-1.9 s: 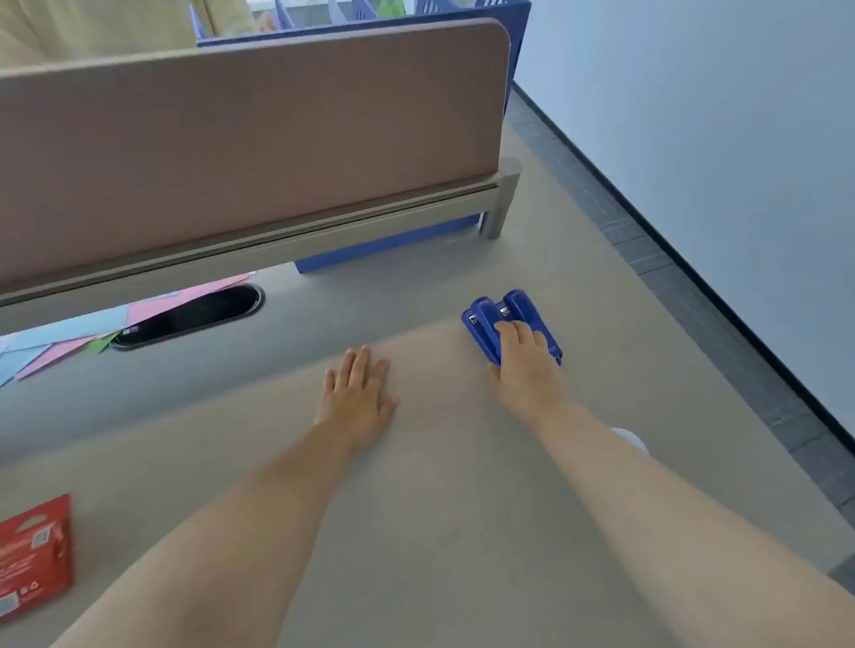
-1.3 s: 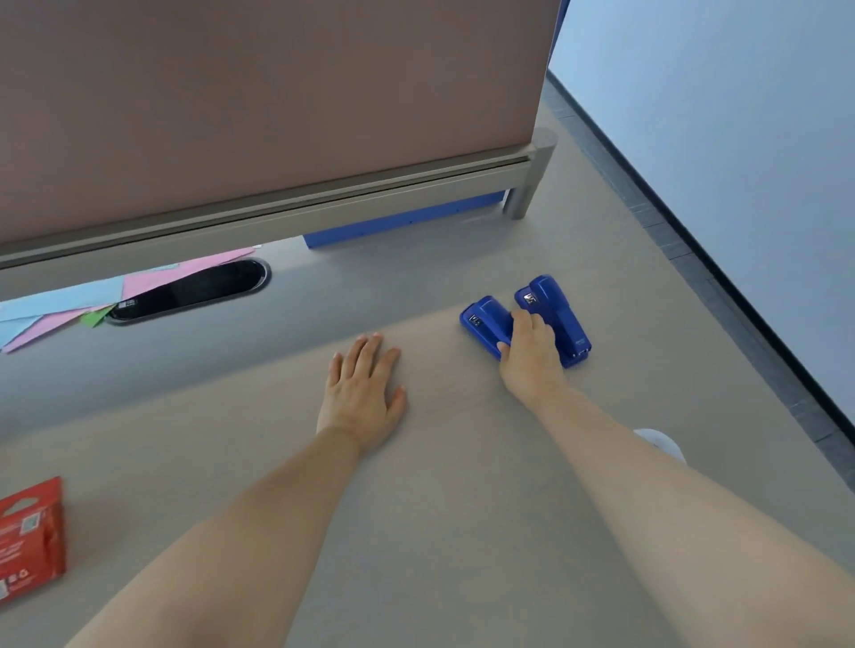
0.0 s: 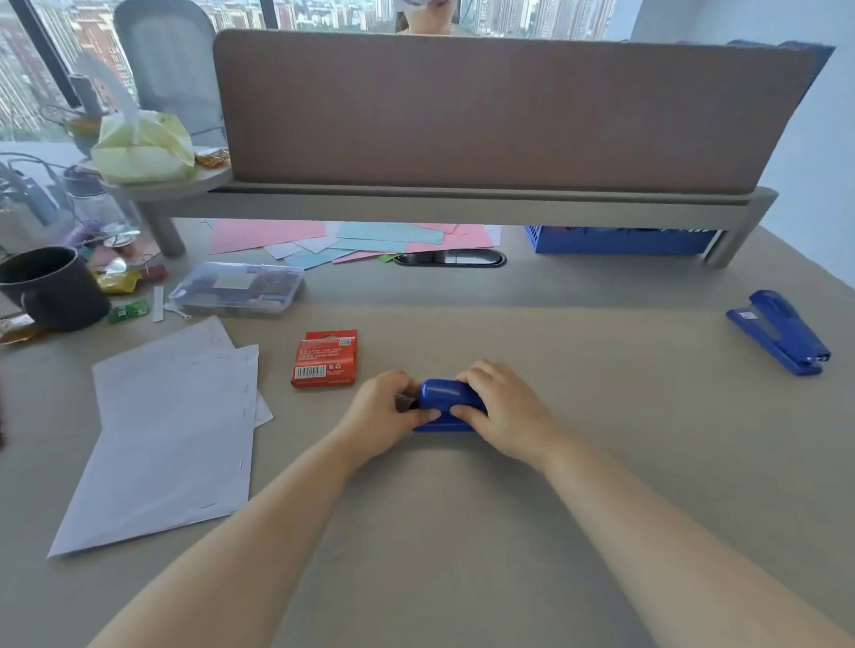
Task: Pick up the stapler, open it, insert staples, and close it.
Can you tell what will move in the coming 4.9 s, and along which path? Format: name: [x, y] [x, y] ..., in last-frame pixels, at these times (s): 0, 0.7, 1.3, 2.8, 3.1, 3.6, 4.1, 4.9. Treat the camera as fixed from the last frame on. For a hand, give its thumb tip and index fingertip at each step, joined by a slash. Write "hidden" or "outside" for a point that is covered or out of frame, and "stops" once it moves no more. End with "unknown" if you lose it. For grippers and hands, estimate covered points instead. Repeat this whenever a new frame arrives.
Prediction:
blue stapler: [448, 405] [453, 439] [469, 443] [472, 434] stops
red staple box: [326, 358] [326, 358] [326, 358] [343, 378] [347, 386] [380, 355] [380, 351] [368, 346]
left hand: [434, 413]/[429, 406] [419, 434]/[412, 422] [420, 436]/[411, 421] [358, 410]/[350, 360] [357, 413]/[351, 344] [414, 387]/[373, 320] [410, 383]/[367, 314] [401, 376]/[358, 317]
right hand: [450, 401]/[451, 384] [472, 394]/[468, 390] [526, 389]/[520, 385] [437, 379]/[428, 381] [429, 374]/[424, 376] [392, 352]/[401, 352] [407, 335]/[393, 323] [394, 355]/[396, 353]

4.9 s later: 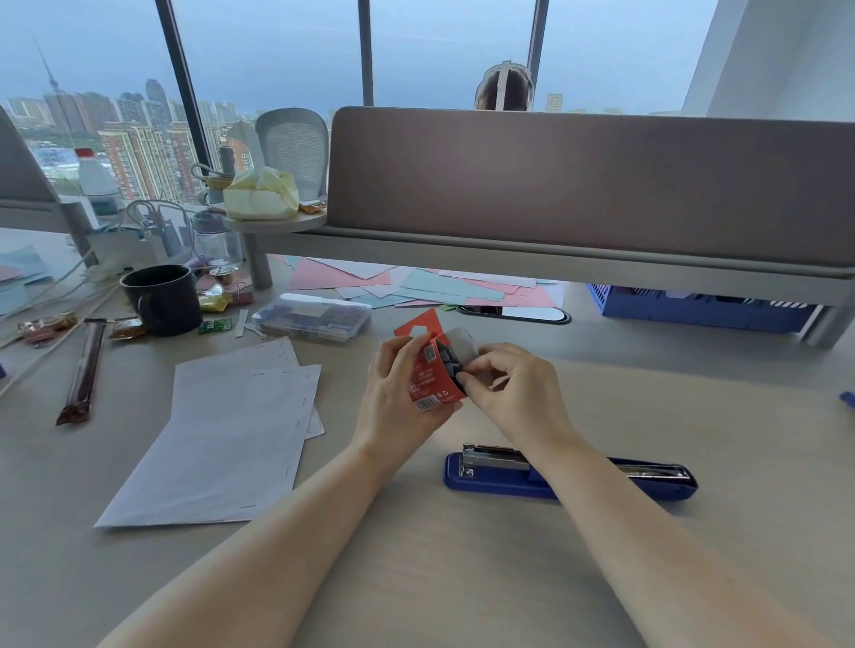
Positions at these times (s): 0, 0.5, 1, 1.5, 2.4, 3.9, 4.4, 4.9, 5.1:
blue stapler: [532, 477] [532, 477] [532, 477] [532, 477] [532, 477] [513, 469] [547, 466] [553, 464] [538, 458]
red staple box: [432, 363] [438, 371] [442, 376] [414, 396] [396, 407] stops
strip of staples: hidden hidden [466, 355] [495, 373] [506, 426] hidden hidden hidden hidden
left hand: [460, 402]/[424, 336] [468, 411]/[436, 344] [471, 413]/[439, 344] [423, 419]/[429, 368] [499, 434]/[497, 425] [478, 465]/[471, 449] [484, 448]/[471, 442] [492, 448]/[476, 438] [492, 451]/[486, 436]
right hand: [457, 374]/[459, 373] [461, 366]/[458, 373] [489, 350]/[489, 357] [508, 364]/[507, 374] [508, 434]/[511, 427] [515, 460]/[508, 422] [617, 498]/[635, 484] [604, 427]/[630, 391] [543, 412]/[551, 397]

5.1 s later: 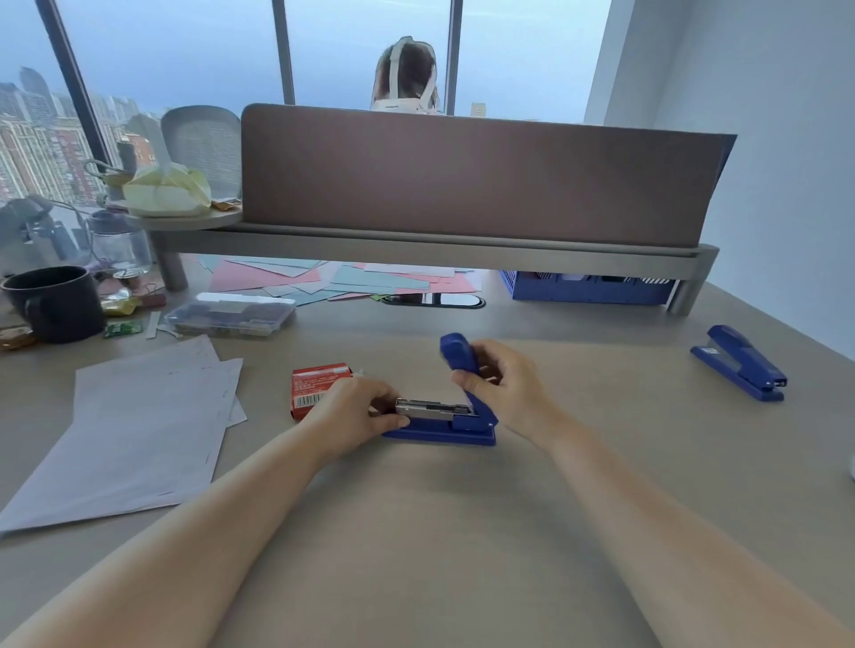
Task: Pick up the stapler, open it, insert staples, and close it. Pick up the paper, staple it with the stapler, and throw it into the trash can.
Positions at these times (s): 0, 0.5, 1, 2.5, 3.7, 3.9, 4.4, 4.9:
blue stapler: [448, 417] [426, 412] [359, 437] [356, 400] [420, 414] stops
white paper sheets: [134, 448] [134, 448] [134, 448] [238, 272] [323, 298] [321, 295] [322, 291] [318, 306]
left hand: [408, 416]/[403, 405] [398, 429]/[398, 389] [212, 401]/[164, 378] [258, 323]/[227, 283] [338, 343]/[304, 298] [336, 343]/[301, 297] [339, 340]/[300, 294] [321, 320]/[306, 298]
right hand: [447, 374]/[452, 360] [418, 429]/[431, 413] [328, 441]/[341, 435] [345, 348]/[341, 368] [403, 363]/[389, 377] [403, 367]/[393, 376] [393, 371]/[388, 374] [393, 377]/[395, 380]

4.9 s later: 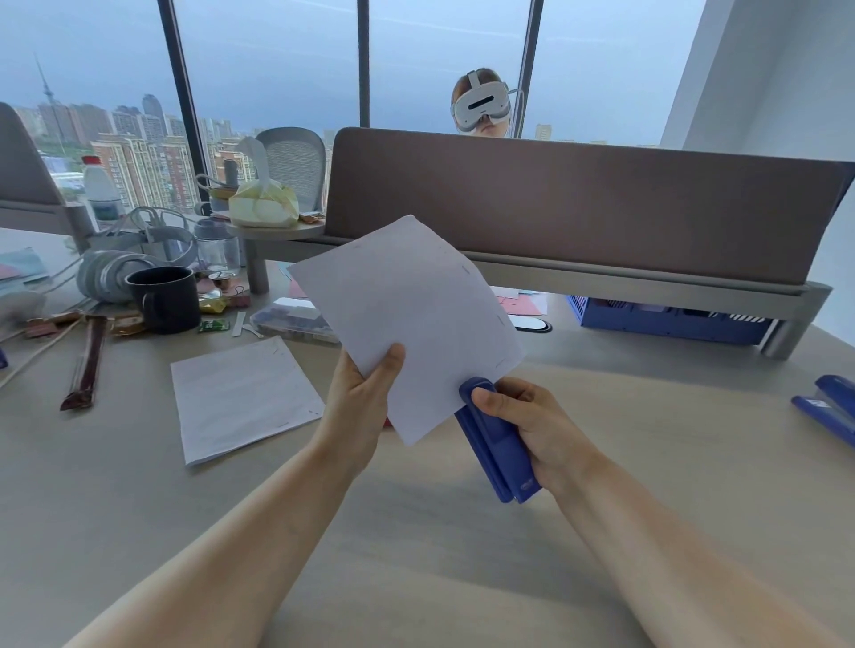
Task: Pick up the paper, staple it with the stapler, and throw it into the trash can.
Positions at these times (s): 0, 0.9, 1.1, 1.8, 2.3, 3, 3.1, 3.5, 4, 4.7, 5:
blue stapler: [497, 441] [495, 443] [502, 444] [496, 448] [510, 464] [510, 474] stops
white paper sheets: [410, 323] [408, 308] [412, 309] [415, 367] [396, 331] [406, 356] [404, 356] [442, 380] [440, 402] [498, 404] [643, 424]
left hand: [406, 336]/[393, 314] [376, 327]/[382, 319] [383, 328]/[387, 320] [384, 345]/[392, 340] [363, 333]/[314, 301] [364, 326]/[384, 323] [366, 323]/[390, 322] [426, 344]/[418, 351] [398, 340]/[364, 383] [471, 410]/[485, 390] [578, 409]/[581, 395]
right hand: [471, 399]/[472, 403] [468, 404]/[466, 395] [459, 401]/[473, 397] [478, 389]/[469, 405] [471, 402]/[500, 444] [482, 362]/[480, 355] [484, 363]/[479, 361] [483, 359]/[475, 354] [471, 362]/[475, 388] [552, 396]/[554, 399] [730, 419]/[745, 413]

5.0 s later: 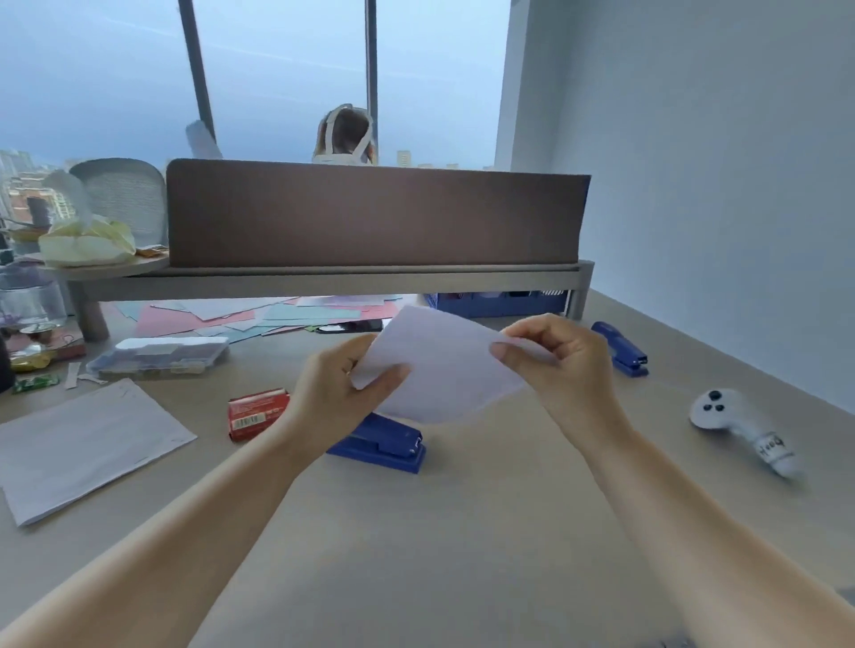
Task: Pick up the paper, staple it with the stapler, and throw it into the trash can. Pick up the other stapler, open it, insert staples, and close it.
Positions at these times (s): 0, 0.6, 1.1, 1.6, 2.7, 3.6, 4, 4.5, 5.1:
blue stapler: [620, 349] [620, 349] [620, 349] [620, 349] [620, 349] [620, 349] [620, 349] [610, 344] [588, 354]
white paper sheets: [445, 363] outside outside outside outside outside hidden hidden hidden
left hand: [403, 365]/[404, 354] [762, 411]/[747, 435] outside outside outside [683, 450]/[676, 454] [547, 396]/[537, 390] [548, 372]/[539, 365] [551, 378]/[542, 345]
right hand: [490, 345]/[495, 338] outside outside outside outside [825, 481]/[813, 483] [650, 396]/[640, 394] [613, 349]/[625, 333] [610, 354]/[604, 332]

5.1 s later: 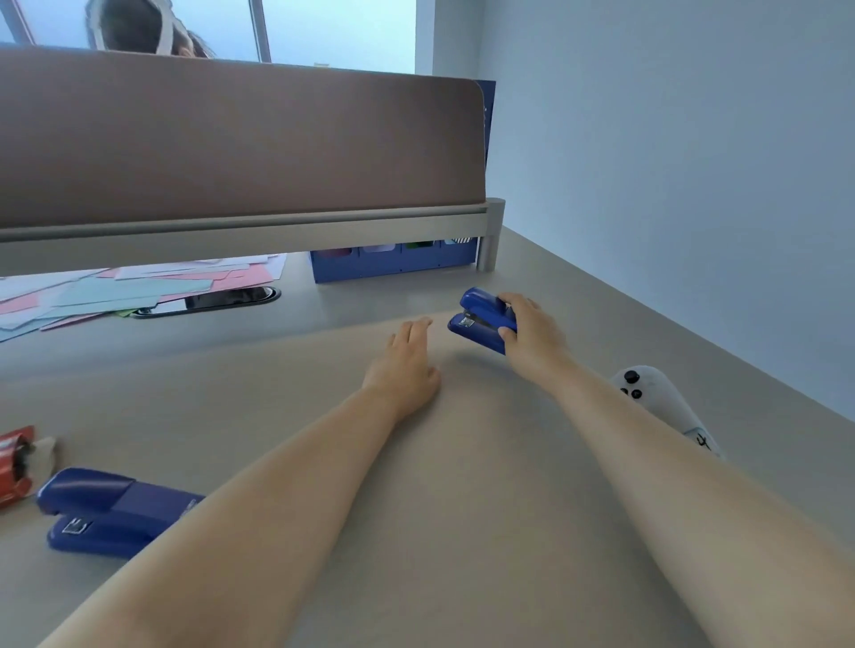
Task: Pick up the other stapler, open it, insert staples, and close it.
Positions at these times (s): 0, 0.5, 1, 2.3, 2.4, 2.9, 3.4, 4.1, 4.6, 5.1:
blue stapler: [486, 321] [324, 441] outside [38, 600] [47, 598] [105, 570] [105, 575] [20, 590] stops
red staple box: [16, 465] [16, 465] [16, 465] [16, 465] [16, 465] [16, 465] [16, 465] [45, 459] outside outside
left hand: [435, 363]/[426, 319] [304, 422]/[305, 412] [64, 625]/[59, 600] [117, 527]/[104, 511] [117, 528]/[104, 509] [105, 529]/[118, 485] [110, 529]/[121, 478] [2, 504]/outside outside outside
right hand: [506, 327]/[500, 297] [344, 426]/[326, 380] [81, 620]/[84, 572] [128, 421]/[113, 392] [164, 405]/[158, 377] [342, 396]/[336, 372] [335, 426]/[324, 420] [56, 415]/[42, 424] outside outside

